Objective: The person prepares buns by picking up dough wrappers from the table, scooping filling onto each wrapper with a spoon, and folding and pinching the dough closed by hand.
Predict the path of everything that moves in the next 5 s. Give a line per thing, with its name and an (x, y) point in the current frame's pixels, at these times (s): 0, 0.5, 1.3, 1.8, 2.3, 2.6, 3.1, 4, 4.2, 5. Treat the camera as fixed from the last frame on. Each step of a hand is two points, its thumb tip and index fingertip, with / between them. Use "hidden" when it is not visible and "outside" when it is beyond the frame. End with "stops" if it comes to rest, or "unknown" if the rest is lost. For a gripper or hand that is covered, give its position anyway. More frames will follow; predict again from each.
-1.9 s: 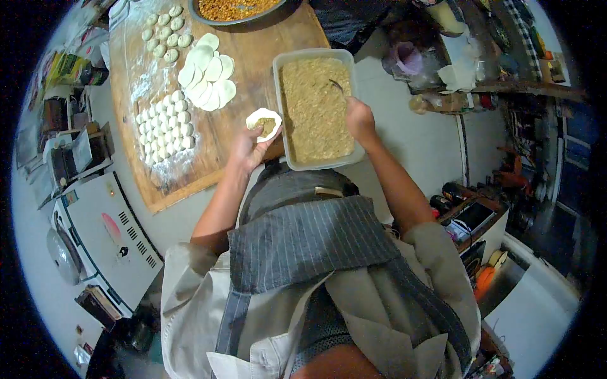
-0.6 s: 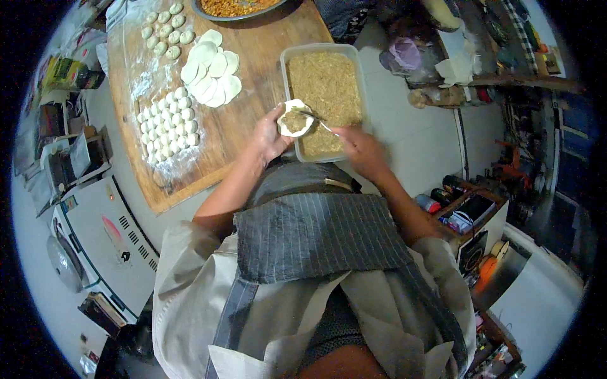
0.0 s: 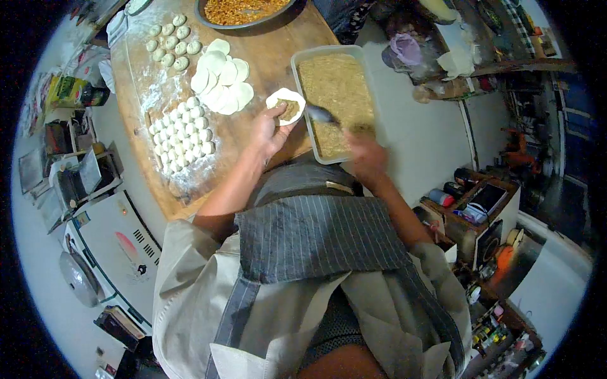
metal spoon: (332, 121) (349, 125) stops
dough wrapper / bun: (285, 107) (298, 122) (275, 123) (271, 129) (270, 97) (271, 98) (275, 108) (270, 97) (269, 98) (275, 107)
left hand: (284, 104)/(288, 98) (303, 127)/(306, 115) (280, 125)/(287, 113) (277, 116)/(280, 119) (277, 100)/(274, 85) (276, 100)/(276, 85) (275, 99)/(282, 93) (272, 95)/(274, 85) (275, 97)/(278, 87) (268, 93)/(276, 88)
right hand: (354, 145)/(343, 131) (320, 123)/(320, 121) (285, 114)/(292, 114) (279, 118)/(285, 118) (288, 98)/(292, 96) (286, 98)/(290, 94) (286, 100)/(289, 97) (283, 96)/(287, 93) stops

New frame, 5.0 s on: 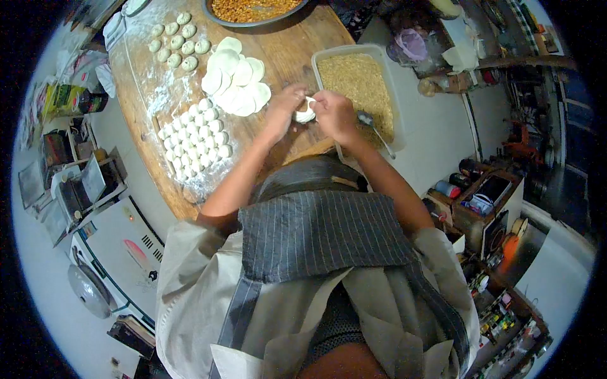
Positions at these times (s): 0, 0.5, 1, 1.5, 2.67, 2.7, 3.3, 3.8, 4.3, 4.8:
dough wrapper / bun: (304, 111) (301, 109) (303, 103) (299, 109) (285, 117) (286, 117) (274, 122) (248, 121) (243, 115) (215, 109)
left hand: (298, 96)/(304, 90) (296, 90)/(309, 100) (284, 89)/(309, 89) (291, 93)/(309, 97) (280, 94)/(291, 110) (280, 94)/(291, 110) (264, 104)/(275, 104) (228, 105)/(251, 103) (216, 103)/(238, 101) (190, 100)/(207, 95)
right hand: (311, 103)/(314, 99) (310, 104)/(313, 97) (315, 97)/(317, 93) (308, 105)/(312, 100) (287, 121)/(286, 109) (287, 121)/(285, 109) (275, 120)/(269, 109) (241, 131)/(231, 103) (231, 112)/(235, 104) (198, 117)/(186, 93)

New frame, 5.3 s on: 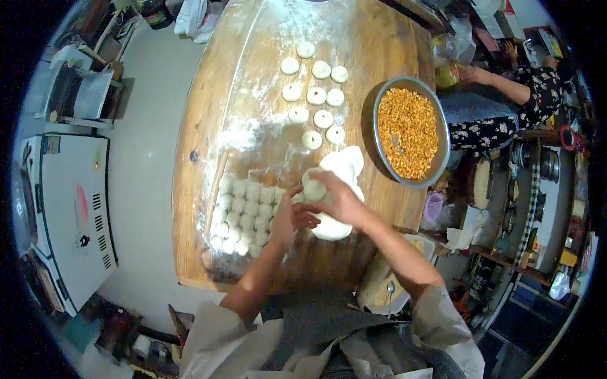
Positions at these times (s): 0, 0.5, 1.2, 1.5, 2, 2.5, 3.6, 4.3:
metal spoon: (391, 293) (391, 293) (391, 293) (391, 293) (391, 293) (391, 295) (393, 292) (409, 317)
dough wrapper / bun: (315, 189) (331, 49) (340, 64) (345, 71) (353, 85) stops
dough wrapper / bun: hidden hidden (321, 182) (321, 182) (327, 185) (305, 237) (349, 302) (385, 299)
left hand: (287, 193)/(303, 191) (286, 206)/(296, 203) (329, 227)/(330, 222) (337, 214)/(344, 206) (336, 205)/(344, 202) (321, 244)/(331, 240) (359, 311)/(364, 304) (393, 309)/(402, 305)
right hand: (315, 205)/(312, 173) (328, 54)/(332, 39) (400, 161)/(398, 149) (420, 273)/(419, 266) (408, 313)/(413, 308) (391, 310)/(393, 308) (403, 299)/(399, 294) (416, 323)/(415, 320)

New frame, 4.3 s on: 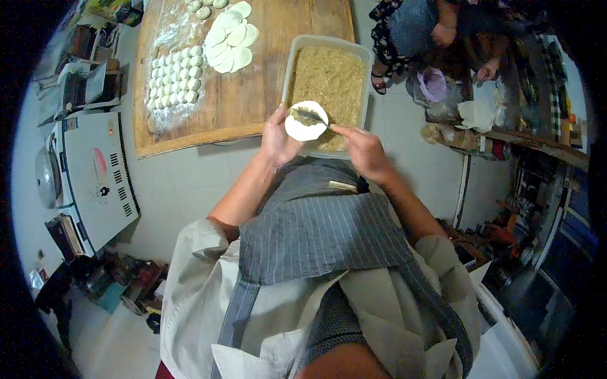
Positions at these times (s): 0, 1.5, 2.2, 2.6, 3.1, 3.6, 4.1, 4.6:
metal spoon: (318, 119) (332, 109) (313, 132) (319, 127) (328, 130) (336, 132) stops
dough wrapper / bun: (306, 121) (274, 138) (296, 132) (287, 116) (285, 109) (265, 98) (249, 94) (247, 96)
left hand: (284, 106)/(309, 106) (262, 132)/(273, 128) (277, 122)/(293, 121) (276, 110)/(287, 107) (279, 97)/(288, 96) (259, 84)/(266, 85) (242, 83)/(253, 76) (238, 92)/(251, 83)
right hand: (346, 138)/(335, 127) (348, 119)/(339, 115) (338, 152)/(329, 143) (344, 157)/(333, 139) (316, 121)/(318, 115) (273, 92)/(277, 93) (244, 81)/(250, 85) (240, 80)/(247, 80)

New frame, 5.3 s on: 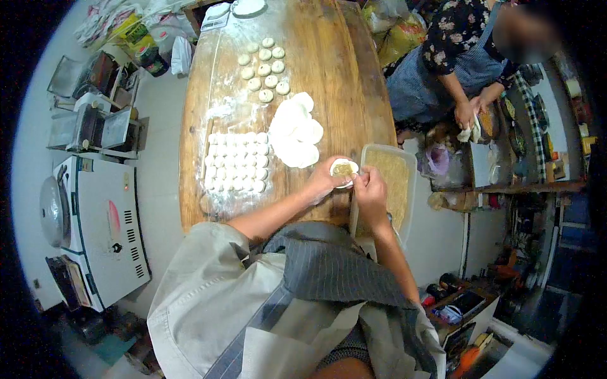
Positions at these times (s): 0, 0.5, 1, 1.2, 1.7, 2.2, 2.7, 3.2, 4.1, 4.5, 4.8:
dough wrapper / bun: (343, 172) (341, 179) (345, 175) (344, 169) (342, 175) (343, 186) (344, 179) (343, 185) (347, 179) (344, 183) (340, 185)
left hand: (350, 177)/(349, 162) (348, 176)/(352, 171) (349, 163)/(350, 167) (351, 169)/(351, 164) (345, 176)/(351, 167) (346, 177)/(354, 177) (346, 180)/(353, 170) (350, 175)/(355, 174) (348, 166)/(359, 182) (345, 168)/(355, 176) (344, 168)/(348, 181)
right hand: (359, 175)/(361, 172) (353, 178)/(354, 180) (355, 174)/(356, 174) (357, 173)/(359, 173) (353, 178)/(357, 171) (355, 181)/(355, 179) (358, 180)/(359, 177) (354, 182)/(354, 178) (357, 180)/(357, 179) (356, 181)/(354, 176) (351, 185)/(349, 181)

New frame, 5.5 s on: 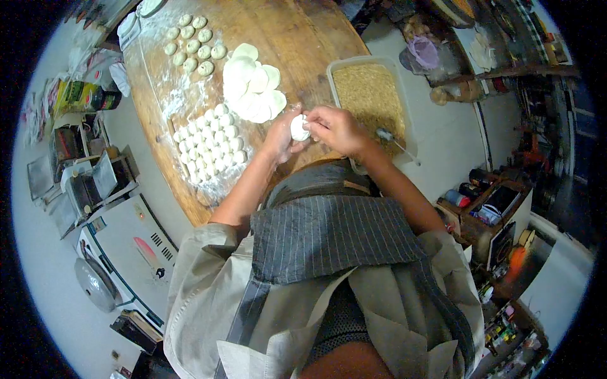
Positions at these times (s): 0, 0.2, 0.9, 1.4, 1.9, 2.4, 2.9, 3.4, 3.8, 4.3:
metal spoon: (395, 142) (395, 142) (395, 142) (395, 142) (393, 142) (392, 142) (390, 142) (390, 131) (384, 135) (386, 145)
dough wrapper / bun: (300, 128) (299, 126) (292, 127) (280, 128) (290, 79) stops
dough wrapper: hidden hidden hidden hidden (233, 86) (235, 79) (231, 99) (318, 149) (350, 164) (351, 164)
left hand: (300, 105)/(311, 118) (295, 103)/(306, 115) (285, 107)/(299, 111) (266, 110)/(282, 110) (239, 109)/(240, 105) (237, 85)/(242, 77) (226, 103)/(227, 96) (305, 143)/(315, 137) (341, 162)/(345, 153) (341, 165)/(343, 156)
right hand: (305, 130)/(307, 123) (302, 129)/(303, 119) (295, 124)/(291, 111) (277, 140)/(268, 110) (292, 83)/(288, 67) (365, 105)/(366, 95) (405, 156)/(408, 145) (414, 143)/(410, 138) (413, 148)/(408, 144) (410, 148)/(403, 148)

